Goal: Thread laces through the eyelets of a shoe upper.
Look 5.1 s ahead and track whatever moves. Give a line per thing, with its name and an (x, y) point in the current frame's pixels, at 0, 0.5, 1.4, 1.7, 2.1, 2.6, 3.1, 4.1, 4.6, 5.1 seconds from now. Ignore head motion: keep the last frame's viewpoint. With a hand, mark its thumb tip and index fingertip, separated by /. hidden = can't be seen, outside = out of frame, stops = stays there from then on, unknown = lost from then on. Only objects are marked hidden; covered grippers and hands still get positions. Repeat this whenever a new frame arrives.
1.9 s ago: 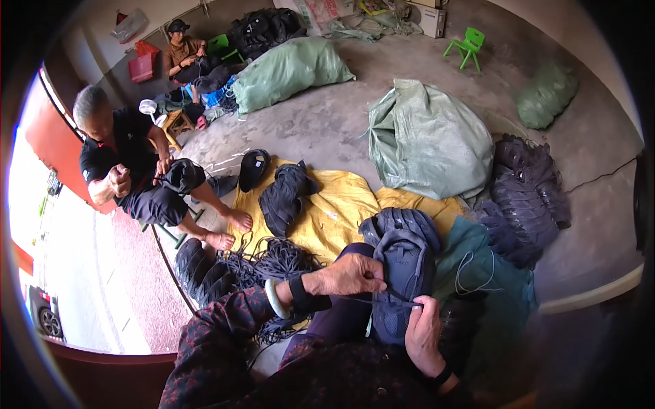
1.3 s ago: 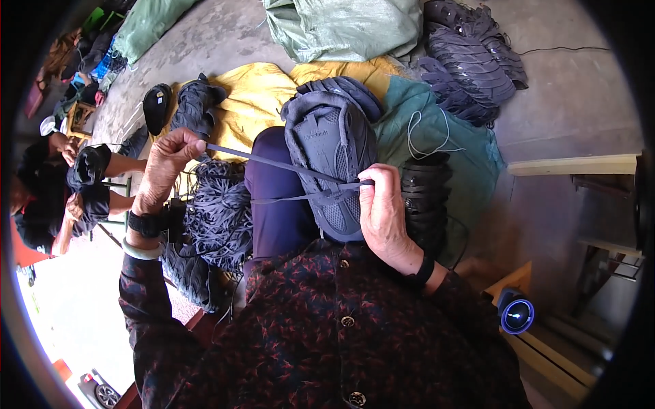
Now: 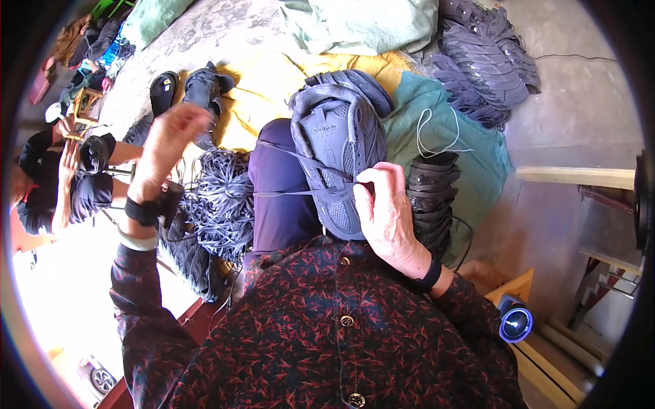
grey shoe upper: (339, 158) (347, 159) (335, 142) (330, 142) (339, 161) stops
flat grey shoelace: (325, 172) (339, 187) (291, 215) (288, 200) (325, 173) (313, 200) (325, 180) stops
left hand: (205, 122)/(205, 119) (315, 198)/(313, 197) (288, 252)/(295, 244) (277, 247)/(278, 240) (264, 242)/(265, 235) (229, 242)/(232, 236) (221, 247)/(225, 241) (327, 190)/(328, 180) (291, 194)/(292, 195) (319, 189)/(323, 190)
right hand: (356, 188)/(364, 175) (359, 194)/(363, 185) (285, 228)/(265, 212) (307, 195)/(304, 191) (413, 140)/(417, 137) (386, 186)/(393, 179) (427, 138)/(433, 139) (345, 176)/(351, 171) (358, 167)/(360, 164) (344, 182)/(344, 177)

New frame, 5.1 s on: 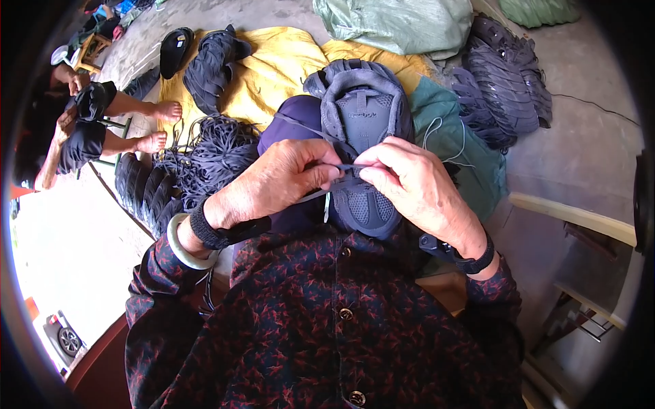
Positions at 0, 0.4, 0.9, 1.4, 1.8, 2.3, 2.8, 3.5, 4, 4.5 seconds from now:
flat grey shoelace: (349, 168) (346, 177) (351, 181) (350, 180) (351, 176) (347, 182) (347, 183) (344, 180) (354, 180) (376, 172)
left hand: (338, 175)/(340, 176) (336, 182)/(334, 188) (341, 191)/(337, 197) (346, 191)/(340, 201) (345, 190)/(339, 190) (339, 185)/(341, 163) (341, 192)/(336, 173) (339, 193)/(326, 178) (343, 193)/(340, 174) (339, 191)/(346, 169)
right hand: (367, 173)/(367, 167) (365, 179)/(369, 178) (367, 182)/(370, 179) (365, 182)/(366, 180) (365, 180)/(364, 175) (360, 179)/(362, 174) (360, 177)/(359, 172) (359, 179)/(355, 172) (379, 167)/(379, 163) (529, 94)/(529, 93)

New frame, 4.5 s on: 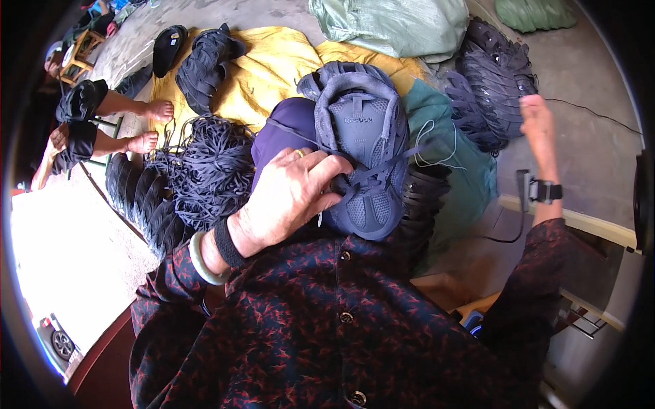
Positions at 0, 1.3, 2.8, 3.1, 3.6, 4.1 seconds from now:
flat grey shoelace: (370, 175) (356, 184) (372, 176) (375, 171) (367, 174) (364, 178)
left hand: (337, 196)/(345, 175) (338, 205)/(333, 204) (310, 161)/(316, 134) (308, 155)/(302, 148) (255, 162)/(246, 170) (322, 189)/(326, 164)
right hand: (525, 102)/(524, 100) (379, 180)/(381, 169) (547, 78)/(549, 80) (541, 90)/(543, 95) (534, 96)/(529, 94) (547, 119)/(548, 115)

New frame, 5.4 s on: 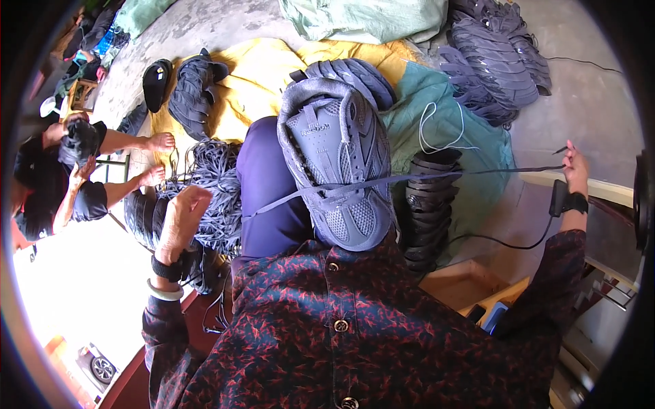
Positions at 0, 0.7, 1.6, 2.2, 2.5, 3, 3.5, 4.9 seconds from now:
flat grey shoelace: (346, 187) (361, 186) (366, 192) (367, 190) (364, 184) (356, 185) (351, 186) (347, 186)
left hand: (209, 200)/(210, 197) (328, 171)/(333, 163) (333, 174)/(339, 162) (336, 176)/(339, 169) (336, 176)/(337, 169) (338, 182)/(337, 173) (339, 185)/(342, 176) (329, 185)/(334, 179)
right hand: (572, 147)/(569, 140) (398, 177)/(393, 172) (384, 193)/(379, 185) (377, 195)/(377, 190) (380, 185)/(380, 180) (370, 183)/(377, 182) (359, 185)/(369, 184) (352, 183)/(362, 180)

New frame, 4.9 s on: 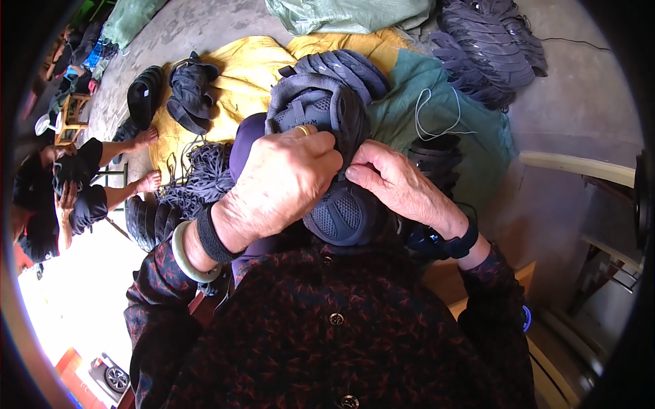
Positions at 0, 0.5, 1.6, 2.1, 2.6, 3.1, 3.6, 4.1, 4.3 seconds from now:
grey shoe upper: (336, 158) (319, 159) (332, 155) (329, 157) (326, 157) (326, 157) (327, 159) (318, 159) (318, 159)
flat grey shoelace: (343, 176) (307, 171) (337, 177) (325, 179) (312, 175) (312, 174) (316, 183) (278, 200) (240, 238)
left hand: (324, 176)/(329, 168) (82, 178)/(82, 180) (288, 175)/(281, 171) (241, 181)/(238, 185) (126, 195)/(127, 199) (164, 159)/(167, 155) (285, 197)/(282, 193) (224, 228)/(219, 229) (227, 259)/(218, 247)
right hand: (348, 172)/(358, 169) (356, 172)/(361, 169) (402, 140)/(396, 127) (395, 136)/(374, 131) (351, 181)/(347, 167) (354, 177)/(350, 165) (353, 172)/(352, 163) (301, 167)/(288, 162) (251, 212)/(224, 198)

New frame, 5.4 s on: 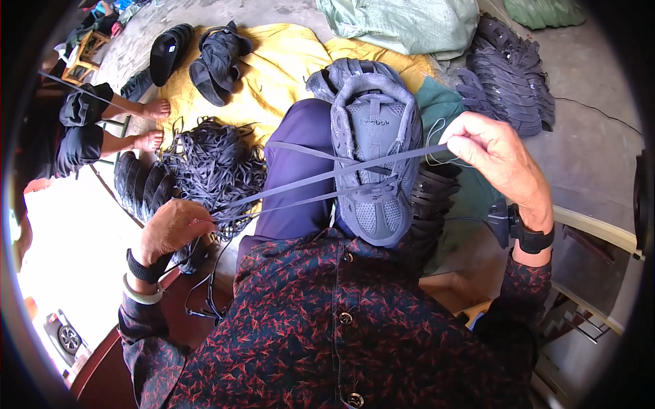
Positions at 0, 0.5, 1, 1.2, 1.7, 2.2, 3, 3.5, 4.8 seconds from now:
flat grey shoelace: (343, 172) (340, 176) (355, 176) (358, 178) (359, 178) (359, 177) (348, 180) (377, 166) (372, 165)
left hand: (214, 229)/(211, 226) (314, 185)/(322, 164) (342, 182)/(340, 181) (344, 188)/(342, 187) (350, 191)/(342, 194) (352, 186)/(343, 187) (347, 186)/(332, 187) (335, 178)/(327, 178) (327, 183)/(324, 182)
right hand: (451, 143)/(450, 145) (370, 177)/(364, 173) (379, 176)/(381, 172) (377, 177)/(383, 176) (375, 177)/(376, 175) (374, 179)/(375, 176) (361, 174)/(364, 174) (480, 100)/(476, 100) (500, 66)/(491, 56)

